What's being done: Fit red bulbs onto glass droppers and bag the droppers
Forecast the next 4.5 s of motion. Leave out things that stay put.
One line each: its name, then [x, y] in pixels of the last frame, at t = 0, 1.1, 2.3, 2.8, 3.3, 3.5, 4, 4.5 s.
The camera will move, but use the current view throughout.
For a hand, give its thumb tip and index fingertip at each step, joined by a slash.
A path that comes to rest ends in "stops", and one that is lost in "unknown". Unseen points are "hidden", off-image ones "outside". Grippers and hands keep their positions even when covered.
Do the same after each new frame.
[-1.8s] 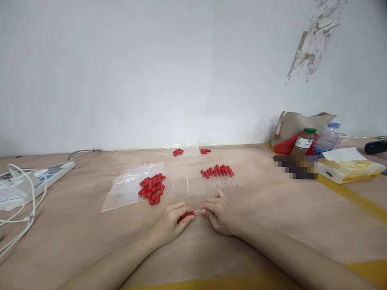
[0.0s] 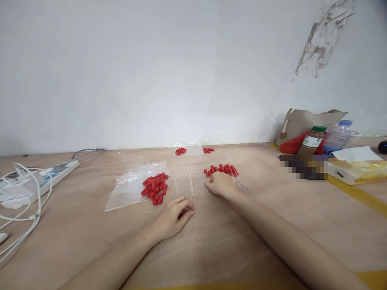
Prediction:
red rubber bulb: hidden [147, 180] [191, 201] [191, 201] [190, 203] [192, 207] [191, 207] [232, 182]
clear glass dropper tube: hidden [220, 189] [204, 200] [204, 202] [203, 204] [205, 206] [203, 207] hidden
left hand: [192, 211]/[194, 214] [155, 178]/[154, 179] [196, 200]/[194, 200] [194, 198]/[196, 202] [197, 206]/[197, 206] [196, 209]/[198, 211] [196, 208]/[199, 207] [192, 213]/[195, 213]
right hand: [209, 181]/[212, 184] [220, 193]/[219, 195] [212, 203]/[210, 206] [210, 204]/[210, 207] [210, 205]/[209, 208] [211, 204]/[211, 210] [207, 205]/[207, 211] [226, 181]/[227, 188]

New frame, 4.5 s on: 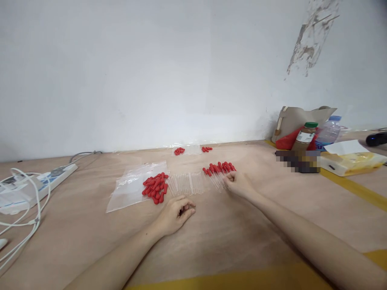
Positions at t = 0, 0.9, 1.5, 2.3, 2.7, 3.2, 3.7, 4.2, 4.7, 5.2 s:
red rubber bulb: hidden hidden hidden hidden [161, 192] [193, 197] [190, 199] [192, 208] [193, 211] [208, 181]
clear glass dropper tube: hidden hidden hidden [235, 181] [229, 182] [208, 194] [204, 201] [205, 205] [205, 210] [218, 189]
left hand: [193, 209]/[196, 209] [193, 210]/[196, 209] [164, 202]/[161, 200] [166, 191]/[166, 197] [170, 192]/[168, 197] [194, 202]/[193, 195] [195, 201]/[196, 200] [198, 208]/[200, 209] [200, 212]/[202, 213] [193, 208]/[195, 199]
right hand: [224, 178]/[226, 185] [214, 173]/[218, 176] [207, 178]/[208, 179] [232, 181]/[232, 183] [230, 183]/[225, 181] [216, 197]/[213, 200] [210, 203]/[209, 208] [212, 204]/[210, 209] [209, 208]/[212, 216] [222, 191]/[223, 198]

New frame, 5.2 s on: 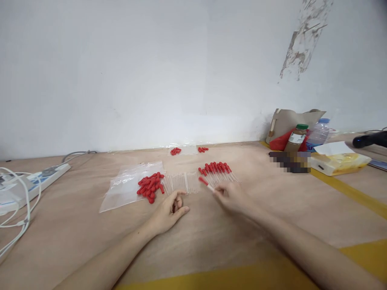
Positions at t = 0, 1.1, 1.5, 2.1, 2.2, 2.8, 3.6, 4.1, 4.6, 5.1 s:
red rubber bulb: [203, 181] [221, 172] hidden hidden hidden hidden hidden hidden hidden hidden
red rubber bulb: hidden hidden hidden hidden hidden hidden [185, 197] [186, 203] [188, 211] [188, 206]
clear glass dropper tube: hidden hidden hidden hidden hidden [197, 181] [199, 198] [198, 203] [201, 208] [198, 206]
left hand: [188, 208]/[190, 198] [188, 212]/[191, 210] [188, 213]/[192, 211] [162, 187]/[161, 183] [163, 189]/[162, 185] [164, 191]/[164, 185] [189, 200]/[184, 196] [191, 205]/[193, 205] [193, 212]/[195, 213] [191, 210]/[195, 208]
right hand: [217, 191]/[217, 198] [216, 173]/[220, 179] [216, 173]/[219, 177] [197, 178]/[202, 181] [196, 178]/[202, 180] [198, 174]/[200, 178] [206, 202]/[201, 203] [204, 204]/[201, 208] [207, 207]/[206, 211] [202, 206]/[202, 212]

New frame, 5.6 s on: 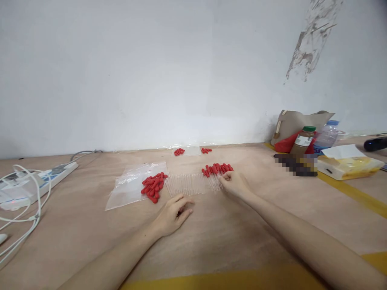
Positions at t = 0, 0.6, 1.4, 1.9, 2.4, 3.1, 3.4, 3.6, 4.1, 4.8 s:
red rubber bulb: hidden hidden [153, 199] [179, 198] [189, 198] [187, 203] [188, 207] [189, 208] [188, 205] [229, 171]
clear glass dropper tube: hidden hidden [200, 182] [213, 183] [204, 197] [201, 204] [201, 206] [201, 206] [199, 205] hidden
left hand: [190, 209]/[195, 205] [190, 212]/[191, 212] [154, 202]/[157, 204] [178, 196]/[180, 191] [191, 200]/[186, 195] [193, 205]/[194, 205] [194, 209]/[195, 209] [195, 210]/[196, 210] [194, 209]/[196, 206] [190, 209]/[194, 207]
right hand: [222, 178]/[223, 184] [209, 175]/[214, 180] [202, 179]/[205, 181] [215, 184]/[212, 185] [211, 201]/[207, 202] [207, 205]/[202, 208] [208, 204]/[203, 208] [207, 204]/[204, 209] [205, 205]/[204, 207] [225, 171]/[226, 179]

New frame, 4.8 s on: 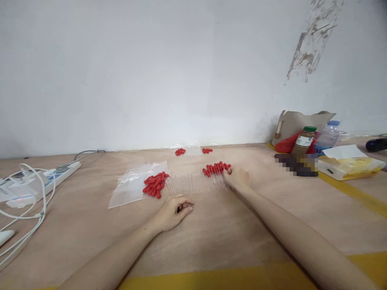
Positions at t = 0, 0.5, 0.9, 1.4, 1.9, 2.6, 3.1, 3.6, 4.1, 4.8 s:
red rubber bulb: hidden hidden hidden hidden [152, 179] [191, 198] [191, 197] [193, 209] [192, 203] [218, 169]
clear glass dropper tube: hidden hidden [201, 182] [216, 184] [212, 188] [206, 195] [202, 199] [205, 207] [202, 203] hidden
left hand: [191, 207]/[194, 206] [191, 207]/[195, 205] [175, 192]/[177, 194] [159, 179]/[160, 176] [160, 175]/[158, 177] [194, 200]/[191, 198] [198, 200]/[198, 199] [198, 209]/[200, 211] [196, 205]/[201, 203] [191, 210]/[194, 209]
right hand: [226, 171]/[227, 178] [211, 176]/[213, 180] [206, 180]/[206, 181] [219, 187]/[217, 187] [219, 193]/[211, 189] [212, 198]/[209, 200] [208, 203]/[206, 206] [211, 205]/[209, 210] [205, 206]/[203, 210] [216, 172]/[217, 176]

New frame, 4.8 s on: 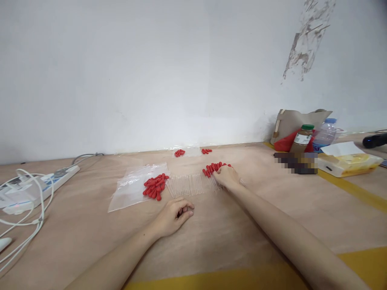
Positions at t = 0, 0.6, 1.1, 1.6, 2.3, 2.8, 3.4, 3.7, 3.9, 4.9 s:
red rubber bulb: hidden hidden [153, 188] [185, 196] [188, 199] [191, 204] [190, 211] [190, 214] [191, 205] hidden
clear glass dropper tube: hidden [200, 185] [206, 182] [222, 187] [204, 199] [203, 203] [202, 208] [201, 211] [200, 205] hidden
left hand: [192, 211]/[195, 211] [194, 213]/[195, 211] [163, 186]/[156, 191] [182, 197]/[178, 201] [191, 200]/[192, 202] [194, 204]/[196, 205] [196, 211]/[196, 213] [197, 213]/[198, 215] [194, 207]/[197, 209] [188, 207]/[190, 206]
right hand: [217, 172]/[218, 177] [199, 181]/[203, 179] [205, 176]/[211, 183] [221, 183]/[222, 187] [210, 199]/[208, 201] [207, 203]/[207, 208] [205, 206]/[205, 211] [203, 208]/[204, 216] [202, 206]/[204, 212] [207, 175]/[210, 176]

